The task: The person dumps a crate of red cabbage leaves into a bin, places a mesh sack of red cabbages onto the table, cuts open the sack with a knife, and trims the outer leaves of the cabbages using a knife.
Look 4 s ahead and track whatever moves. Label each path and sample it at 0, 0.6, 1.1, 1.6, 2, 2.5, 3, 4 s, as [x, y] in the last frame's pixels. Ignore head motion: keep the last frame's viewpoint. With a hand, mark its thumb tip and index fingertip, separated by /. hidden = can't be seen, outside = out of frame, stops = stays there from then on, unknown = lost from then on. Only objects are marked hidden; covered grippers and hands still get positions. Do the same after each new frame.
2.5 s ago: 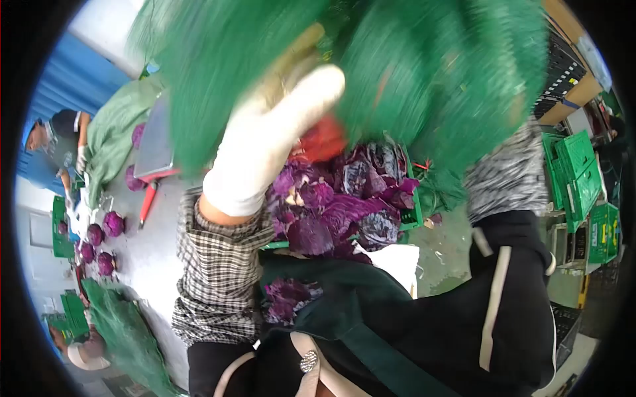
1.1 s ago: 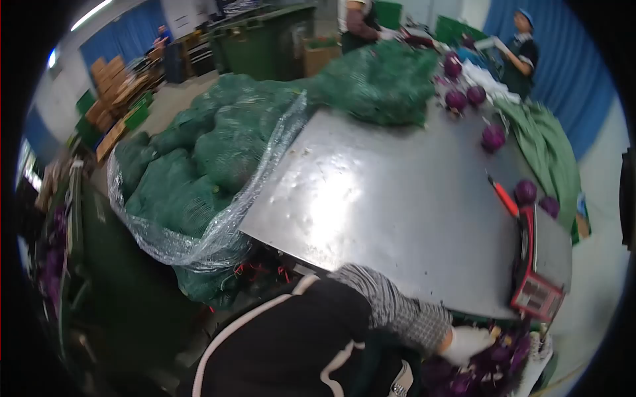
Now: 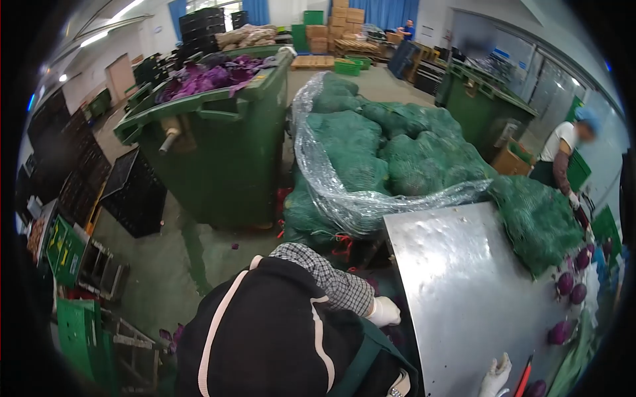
wooden-handled knife: hidden [468, 357] outside stops
left hand: [387, 325]/[389, 323] [491, 340]/[493, 337] [473, 310]/[487, 291] [421, 232]/[421, 211] [419, 232]/[420, 214] [415, 229]/[419, 214] [415, 235]/[425, 217] [413, 230]/[420, 222]
right hand: [493, 362]/[505, 355] [462, 343]/[467, 331] outside [426, 360]/[431, 359] [413, 359]/[419, 362] [413, 357]/[424, 360] [420, 352]/[422, 357] [421, 353]/[426, 356]

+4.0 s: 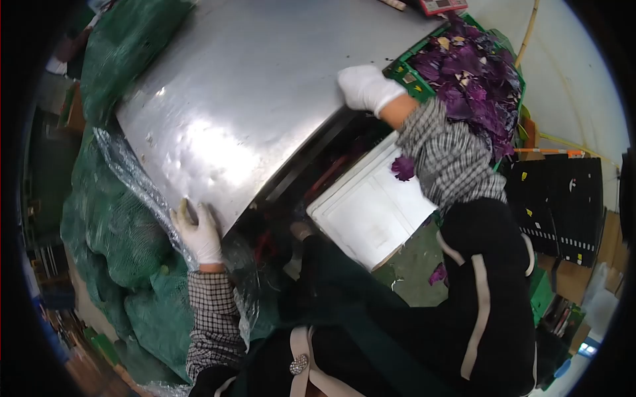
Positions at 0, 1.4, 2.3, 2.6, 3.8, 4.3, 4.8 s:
green plastic crate: [459, 84] [459, 84] [467, 86] [445, 87] [522, 262] outside outside
pile of red cabbage leaves: [469, 81] [469, 81] [495, 80] [475, 88] [551, 277] outside hidden
left hand: [201, 203]/[184, 199] [409, 152]/[406, 146] [436, 121]/[435, 123] [442, 116]/[435, 121] [531, 372]/[524, 367] unknown
right hand: [351, 95]/[349, 88] [515, 212]/[515, 208] [521, 69]/[520, 66] [496, 50]/[490, 54] [599, 147]/[588, 143] unknown

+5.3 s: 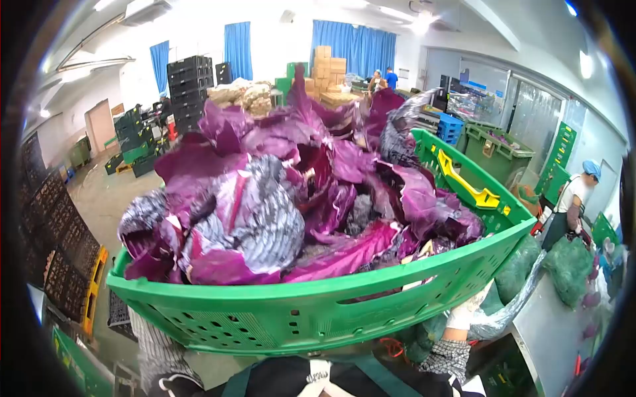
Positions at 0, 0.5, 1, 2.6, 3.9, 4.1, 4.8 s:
green plastic crate: [318, 258] [293, 136] [304, 126] [268, 163] [241, 127] [215, 140] hidden
pile of red cabbage leaves: [298, 194] [452, 282] stops
left hand: [162, 275]/[173, 266] [109, 192]/[131, 166] [214, 160]/[216, 161] [173, 200]/[175, 195] [110, 140]/[118, 162] [71, 165]/[84, 168] unknown
right hand: [462, 274]/[476, 261] [505, 123]/[487, 111] [410, 144]/[423, 144] [416, 115]/[401, 114] [385, 206]/[384, 198] [398, 266]/[400, 252] unknown

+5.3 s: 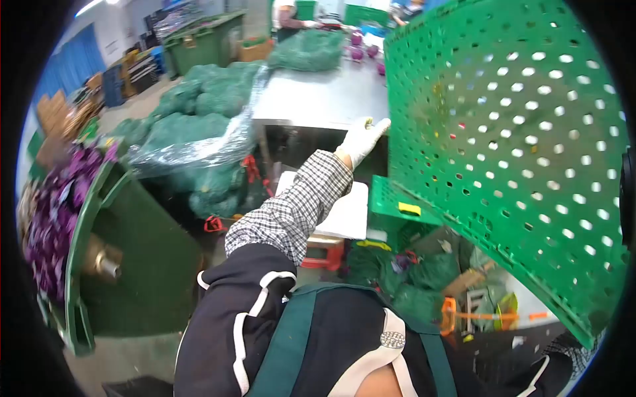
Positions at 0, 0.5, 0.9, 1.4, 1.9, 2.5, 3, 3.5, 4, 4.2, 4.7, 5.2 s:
green plastic crate: [502, 154] [550, 202] [507, 192] [438, 191] [430, 210] [433, 200] [419, 184] [401, 178] stops
clear plastic wrap: [204, 152] [204, 152] [204, 152] [204, 152] [204, 152] [204, 152] [204, 152] [204, 152] [204, 152] [204, 152] [223, 161] [237, 126]
left hand: [382, 124]/[373, 125] [253, 208]/[260, 213] [263, 182]/[265, 189] [410, 181]/[399, 188] [387, 200]/[381, 199] [379, 178]/[377, 177] [376, 160]/[364, 167] [273, 234]/[272, 238] [206, 230]/[202, 236] [207, 181]/[197, 177] [208, 161]/[207, 156] [210, 103]/[214, 103]
right hand: [584, 219]/[585, 214] [589, 173]/[597, 175] [537, 180]/[545, 180] [422, 197]/[429, 188] [420, 209]/[425, 203] [453, 236]/[452, 237] [443, 212]/[438, 217] [380, 259]/[380, 266] [309, 233]/[313, 238] [284, 198]/[288, 204] [242, 142]/[247, 151] [240, 118]/[240, 117]

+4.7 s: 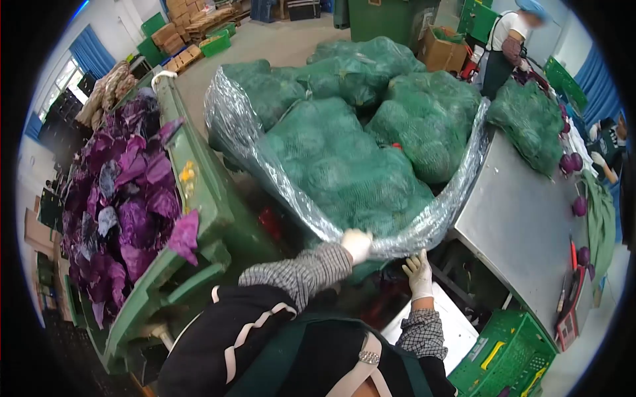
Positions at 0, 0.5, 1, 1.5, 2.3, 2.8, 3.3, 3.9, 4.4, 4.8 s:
green mesh sack of red cabbages: [343, 167] [343, 167] [343, 167] [343, 167] [357, 188] [350, 197] [354, 202] [372, 214] [385, 252] [425, 298]
clear plastic wrap: [383, 245] [430, 216] [375, 66] [400, 54] [419, 70] stops
left hand: [366, 249]/[367, 235] [429, 201]/[432, 196] [332, 49]/[310, 46] [371, 56]/[367, 54] [289, 124]/[274, 122] [289, 122]/[274, 120] [293, 132]/[287, 134] [290, 148]/[291, 148] [302, 164]/[306, 163] [298, 170]/[311, 162]
right hand: [424, 252]/[418, 251] [445, 222]/[445, 218] [457, 132]/[453, 129] [418, 259]/[411, 261] [413, 254]/[404, 249] [392, 275]/[383, 268] [394, 276]/[387, 268] [408, 288]/[404, 279] [403, 342]/[403, 331] [422, 368]/[426, 356]

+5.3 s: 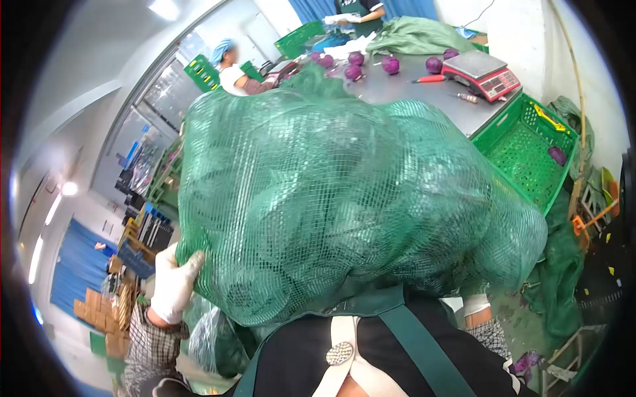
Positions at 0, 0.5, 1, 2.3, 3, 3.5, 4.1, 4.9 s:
green mesh sack of red cabbages: [348, 203] [340, 133] [361, 109] [367, 103] [322, 122] [317, 124] [315, 113] [409, 87]
left hand: [203, 249]/[208, 244] [321, 192]/[312, 151] [374, 125]/[353, 103] [330, 151]/[302, 130] [324, 154]/[295, 137] [321, 152]/[294, 138] [317, 150]/[288, 142] [303, 147]/[280, 155]
right hand: [478, 255]/[469, 246] [463, 164]/[461, 166] [455, 82]/[461, 86] [430, 80]/[431, 67] [429, 80]/[429, 67] [432, 81]/[433, 68] [433, 83]/[431, 68] [477, 72]/[474, 67]

